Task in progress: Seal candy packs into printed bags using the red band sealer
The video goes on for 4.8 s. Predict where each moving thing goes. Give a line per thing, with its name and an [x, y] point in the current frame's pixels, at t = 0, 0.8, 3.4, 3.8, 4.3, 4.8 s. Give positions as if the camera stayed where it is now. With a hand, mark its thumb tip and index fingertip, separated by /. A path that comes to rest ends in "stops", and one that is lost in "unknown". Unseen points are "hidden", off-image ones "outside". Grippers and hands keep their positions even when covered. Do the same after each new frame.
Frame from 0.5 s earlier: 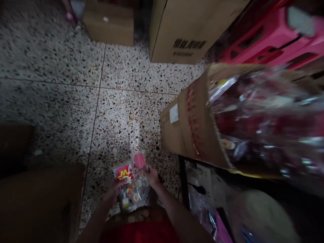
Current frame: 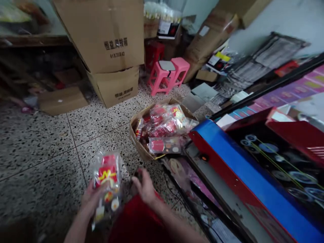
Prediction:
fries-print candy pack: [106, 189] [120, 111] [151, 116] [147, 121] stops
left hand: [110, 180]/[104, 176] [126, 107]/[121, 103] [156, 112]/[158, 105] [152, 116]/[153, 108] [161, 125]/[163, 120] [169, 118]/[169, 117]
right hand: [135, 177]/[138, 169] [154, 126]/[165, 121] [166, 133]/[176, 143] [159, 130]/[168, 143] [156, 130]/[167, 138] [158, 125]/[166, 128]

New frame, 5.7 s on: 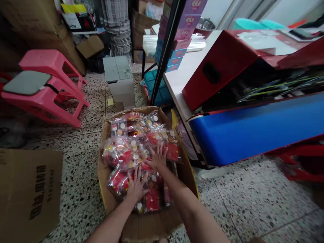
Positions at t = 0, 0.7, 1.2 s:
left hand: [148, 187]/[148, 171] [137, 151]/[131, 140] [145, 134]/[140, 122]
right hand: [144, 159]/[150, 146] [139, 155]/[147, 144] [140, 177]/[156, 165]

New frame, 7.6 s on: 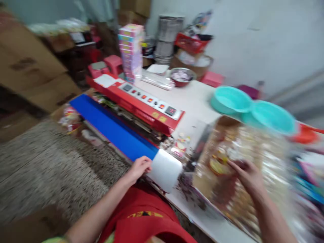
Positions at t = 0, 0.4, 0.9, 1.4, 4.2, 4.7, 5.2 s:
fries-print candy pack: [224, 159] [222, 158] [171, 162] [160, 165] hidden hidden hidden
left hand: [152, 163]/[150, 164] [194, 162]/[191, 143] [175, 162]/[171, 153] [163, 167]/[162, 156] [205, 177]/[202, 161] unknown
right hand: [224, 158]/[233, 164] [244, 158]/[249, 159] [198, 153]/[214, 144] [181, 157]/[183, 150] unknown

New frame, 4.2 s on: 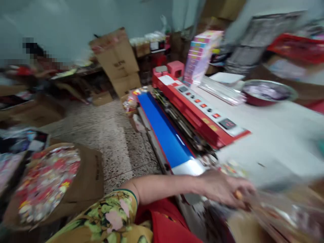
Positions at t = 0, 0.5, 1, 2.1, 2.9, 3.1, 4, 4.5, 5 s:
fries-print candy pack: hidden hidden [187, 173] [190, 168] [167, 122] [167, 122] [167, 122] hidden hidden
fries-print candy pack: hidden hidden hidden outside outside outside [198, 171] [197, 171] [193, 166]
empty clear plastic bag: hidden hidden hidden hidden hidden hidden [183, 165] [157, 156] [157, 151]

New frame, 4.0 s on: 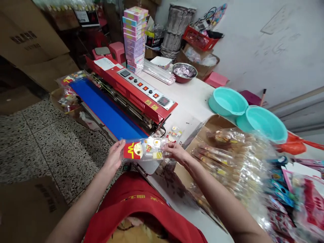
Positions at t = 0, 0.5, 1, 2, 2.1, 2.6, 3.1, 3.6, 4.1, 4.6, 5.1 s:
fries-print candy pack: [144, 149] [148, 148] [143, 145] [148, 144] [150, 145] [153, 144] [145, 149] [146, 142] [144, 133] [126, 114] [115, 95]
empty clear plastic bag: [133, 150] [114, 150] [107, 147] [102, 146] [102, 146] [102, 146] hidden hidden hidden hidden hidden
fries-print candy pack: hidden hidden hidden hidden hidden hidden hidden [231, 129] [231, 129] [236, 134] [245, 131]
left hand: [127, 141]/[125, 141] [103, 141]/[102, 141] [141, 152]/[140, 140] [141, 150]/[148, 145] [142, 150]/[146, 147] [146, 144]/[147, 145] [157, 139]/[157, 134] [156, 127]/[152, 131] [145, 126]/[142, 124] [131, 117]/[126, 113] [156, 132]/[154, 129]
right hand: [161, 147]/[163, 150] [161, 147]/[168, 150] [146, 149]/[146, 147] [160, 149]/[167, 142] [157, 152]/[165, 143] [154, 154]/[164, 142] [156, 146]/[156, 148] [159, 139]/[159, 140] [159, 127]/[163, 129] [244, 140]/[246, 137] [267, 133]/[266, 135]

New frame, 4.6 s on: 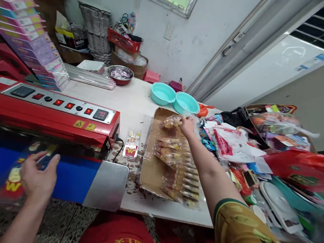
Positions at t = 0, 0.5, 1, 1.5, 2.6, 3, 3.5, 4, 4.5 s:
fries-print candy pack: [25, 169] outside outside hidden hidden hidden hidden hidden hidden
fries-print candy pack: [174, 122] [173, 126] [104, 184] [84, 201] [88, 191] [90, 190] [95, 187] [94, 188] [98, 190]
left hand: [58, 155]/[48, 153] [98, 163]/[96, 158] [114, 178]/[114, 166] [94, 189]/[96, 181] [114, 175]/[115, 177] [108, 180]/[109, 178] [104, 189]/[105, 180] [108, 188]/[107, 185] [109, 186]/[107, 184]
right hand: [180, 123]/[181, 121] [186, 119]/[187, 120] [126, 166]/[133, 156] [126, 164]/[125, 164] [114, 177]/[115, 172] [114, 175]/[120, 170] [116, 174]/[120, 168] [113, 178]/[121, 168] [118, 181]/[122, 169]

